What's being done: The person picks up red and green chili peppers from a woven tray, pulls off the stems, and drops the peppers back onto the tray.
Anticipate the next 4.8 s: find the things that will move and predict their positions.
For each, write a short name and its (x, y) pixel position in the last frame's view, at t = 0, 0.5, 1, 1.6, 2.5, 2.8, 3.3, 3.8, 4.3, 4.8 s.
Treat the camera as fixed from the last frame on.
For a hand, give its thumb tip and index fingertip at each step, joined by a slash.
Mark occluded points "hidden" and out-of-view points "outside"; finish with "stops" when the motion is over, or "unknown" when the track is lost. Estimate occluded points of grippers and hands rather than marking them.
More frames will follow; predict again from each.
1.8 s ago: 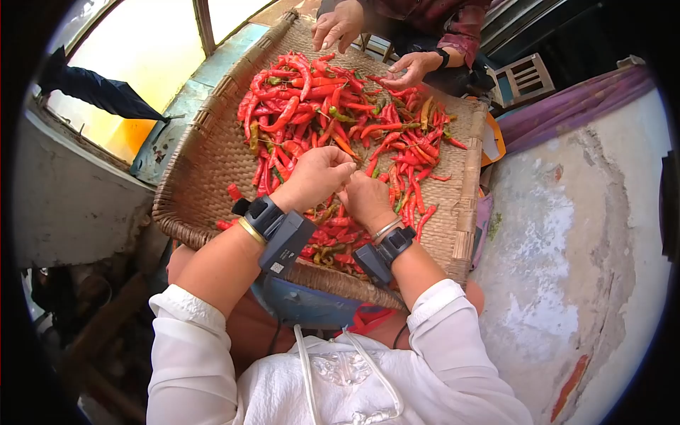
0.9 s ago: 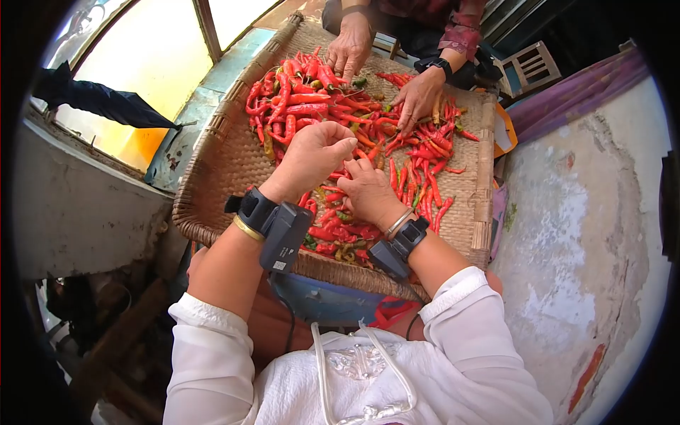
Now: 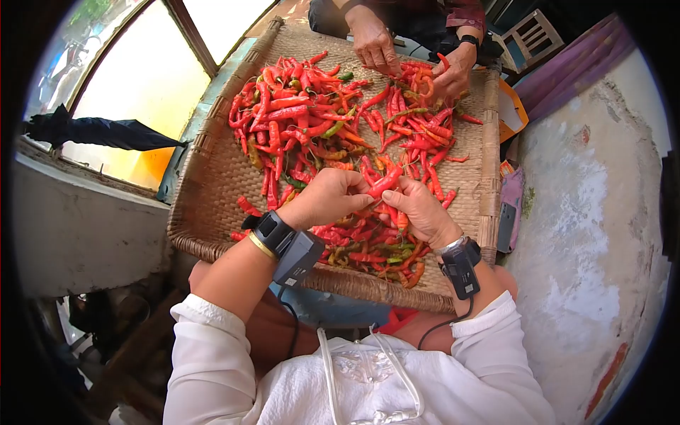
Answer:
plump red chili pepper: (386, 182) (360, 153) (364, 155) (382, 194) hidden hidden hidden hidden hidden hidden
long red chili pepper: hidden hidden hidden hidden (355, 188) (345, 171) (371, 197) hidden hidden hidden
red chili pepper: hidden hidden hidden hidden hidden hidden hidden (356, 181) (360, 184) (373, 179)
left hand: (370, 199)/(361, 198) (356, 171)/(353, 178) (359, 172)/(353, 180) (372, 199)/(374, 200) (346, 197)/(343, 189) (351, 158)/(349, 164) (375, 199)/(371, 209) (343, 189)/(341, 176) (347, 186)/(345, 177) (358, 157)/(360, 166)
right hand: (385, 188)/(376, 188) (413, 202)/(416, 204) (417, 227)/(409, 219) (395, 177)/(388, 180) (372, 231)/(368, 214) (389, 201)/(385, 204) (381, 190)/(372, 189) (419, 158)/(414, 147) (397, 184)/(393, 182) (383, 201)/(381, 176)

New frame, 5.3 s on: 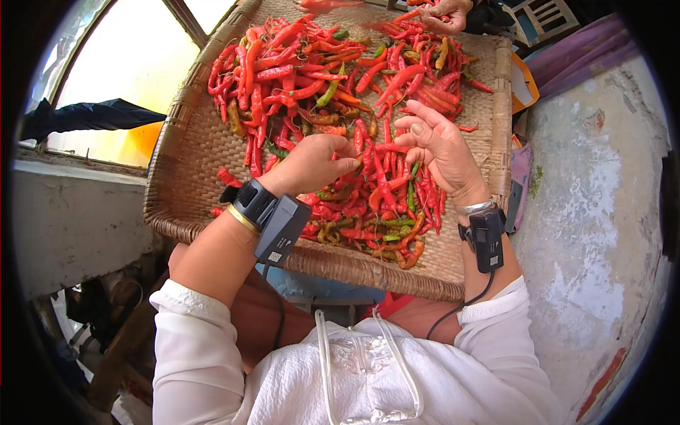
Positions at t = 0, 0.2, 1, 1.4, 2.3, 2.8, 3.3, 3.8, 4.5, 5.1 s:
left hand: (355, 164)/(351, 151) (350, 182)/(351, 172) (342, 186)/(343, 177) (351, 172)/(351, 165) (350, 169)/(353, 163) (363, 177)/(358, 173) (355, 184)/(355, 176) (372, 202)/(373, 188) (347, 127)/(347, 106) (388, 177)/(373, 168)
right hand: (417, 118)/(404, 114) (399, 160)/(400, 138) (400, 155)/(402, 138) (372, 196)/(377, 193) (369, 183)/(361, 175) (371, 170)/(359, 166) (392, 178)/(384, 167) (385, 190)/(391, 181) (430, 164)/(437, 156) (415, 182)/(424, 173)

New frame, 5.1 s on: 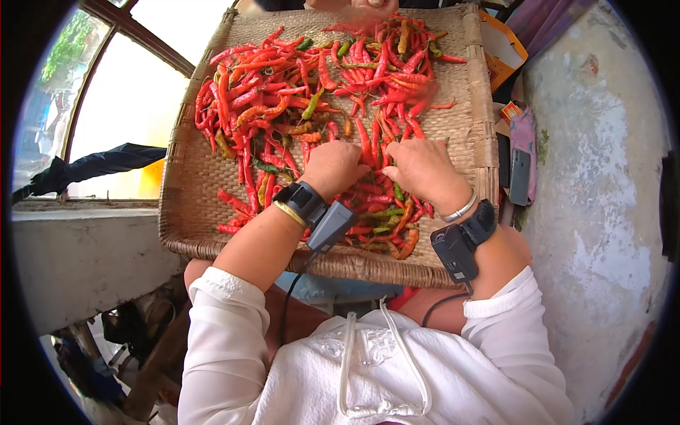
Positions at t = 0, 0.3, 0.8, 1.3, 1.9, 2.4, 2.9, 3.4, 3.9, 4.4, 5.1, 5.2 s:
thin red chili pepper: hidden hidden hidden hidden (381, 119) (397, 117) (386, 112) hidden hidden hidden hidden hidden
left hand: (366, 170)/(352, 165) (356, 145)/(348, 157) (368, 148)/(372, 124) (364, 132)/(365, 130) (376, 94)/(381, 93) (394, 102)/(396, 108) (380, 105)/(385, 101) (393, 151)/(372, 149) (402, 143)/(374, 150) (378, 107)/(376, 119) (400, 129)/(404, 114) (408, 132)/(409, 116)
right hand: (388, 171)/(397, 160) (385, 173)/(393, 160) (397, 174)/(403, 162) (404, 168)/(414, 156) (387, 146)/(394, 132) (395, 126)/(391, 122) (418, 105)/(408, 99) (412, 113)/(402, 110) (410, 110)/(400, 109) (388, 121)/(383, 126) (408, 143)/(416, 139) (406, 169)/(412, 163)

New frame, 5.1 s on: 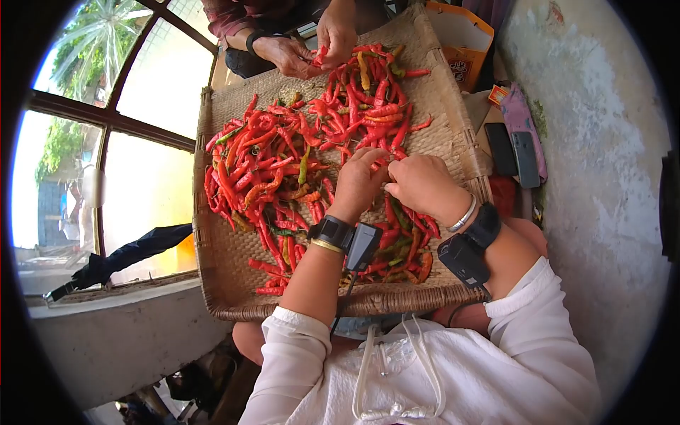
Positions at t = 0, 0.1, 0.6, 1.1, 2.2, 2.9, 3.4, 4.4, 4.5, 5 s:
short red chili pepper: hidden hidden hidden hidden hidden (382, 158) (401, 166) hidden hidden hidden
left hand: (384, 169)/(383, 153) (393, 168)/(390, 152) (386, 156)/(385, 149) (393, 157)/(395, 149) (376, 162)/(366, 138) (390, 165)/(387, 147) (385, 160)/(388, 145) (344, 137)/(338, 120) (359, 143)/(355, 129) (295, 131)/(286, 118)
right hand: (391, 183)/(400, 175) (398, 205)/(403, 197) (408, 178)/(410, 177) (405, 182)/(410, 177) (400, 193)/(401, 175) (382, 166)/(383, 164) (401, 151)/(390, 153) (409, 137)/(398, 137) (409, 134)/(398, 132) (401, 140)/(390, 139)

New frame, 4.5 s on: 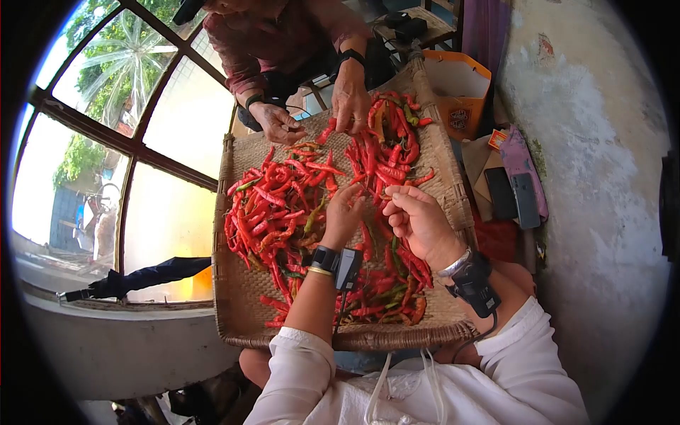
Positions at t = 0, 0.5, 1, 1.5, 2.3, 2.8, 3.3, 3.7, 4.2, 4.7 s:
long orange chili pepper: hidden hidden hidden hidden (342, 247) (364, 163) (372, 163) (372, 163) (372, 163) hidden
left hand: (361, 198)/(358, 184) (304, 187)/(296, 175) (267, 208)/(253, 197) (296, 244)/(288, 224) (332, 257)/(342, 250) (319, 240)/(317, 227) (330, 241)/(311, 227) (321, 237)/(311, 231) (330, 282)/(326, 273) (266, 256)/(272, 250)
right hand: (397, 194)/(388, 192) (390, 199)/(382, 198) (378, 206)/(372, 206) (362, 226)/(358, 227) (349, 248)/(345, 246) (375, 187)/(371, 189) (357, 230)/(356, 230) (354, 240)/(354, 237) (343, 262)/(341, 260) (353, 226)/(355, 215)

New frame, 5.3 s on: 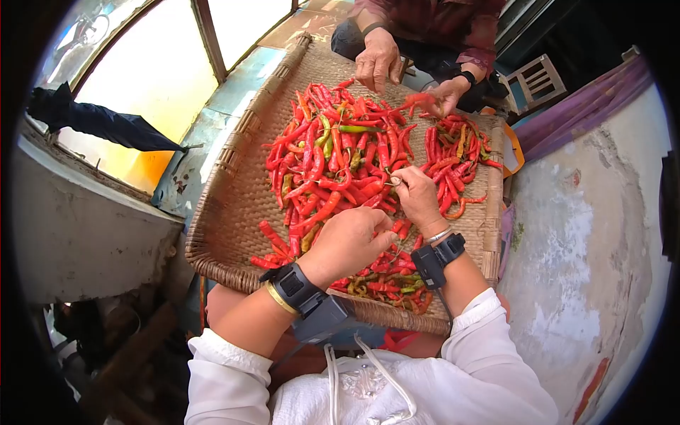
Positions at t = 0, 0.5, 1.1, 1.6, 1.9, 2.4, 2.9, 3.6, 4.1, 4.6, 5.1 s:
large red chili pepper: hidden (406, 224) (389, 217) (416, 191) hidden hidden hidden hidden hidden hidden hidden
curved red chili pepper: hidden hidden hidden hidden hidden (386, 209) (405, 202) hidden hidden hidden hidden
thick red chili pepper: hidden hidden hidden hidden hidden hidden hidden (394, 222) (434, 156) hidden hidden
tapered red chili pepper: hidden hidden hidden hidden hidden hidden hidden hidden (389, 228) (383, 231) (402, 210)
left hand: (388, 236)/(386, 222) (395, 215)/(395, 197) (397, 202)/(397, 206) (393, 239)/(382, 230) (394, 253)/(386, 240) (394, 221)/(389, 197) (387, 229)/(382, 223) (385, 226)/(378, 217) (378, 237)/(370, 232) (379, 234)/(378, 218) (382, 229)/(368, 226)
right hand: (394, 180)/(395, 177) (413, 195)/(409, 205) (440, 162)/(433, 153) (438, 171)/(434, 172) (388, 204)/(390, 179) (401, 204)/(401, 213) (423, 187)/(417, 191) (393, 212)/(394, 214) (453, 170)/(445, 168) (397, 234)/(398, 230) (427, 198)/(426, 195)

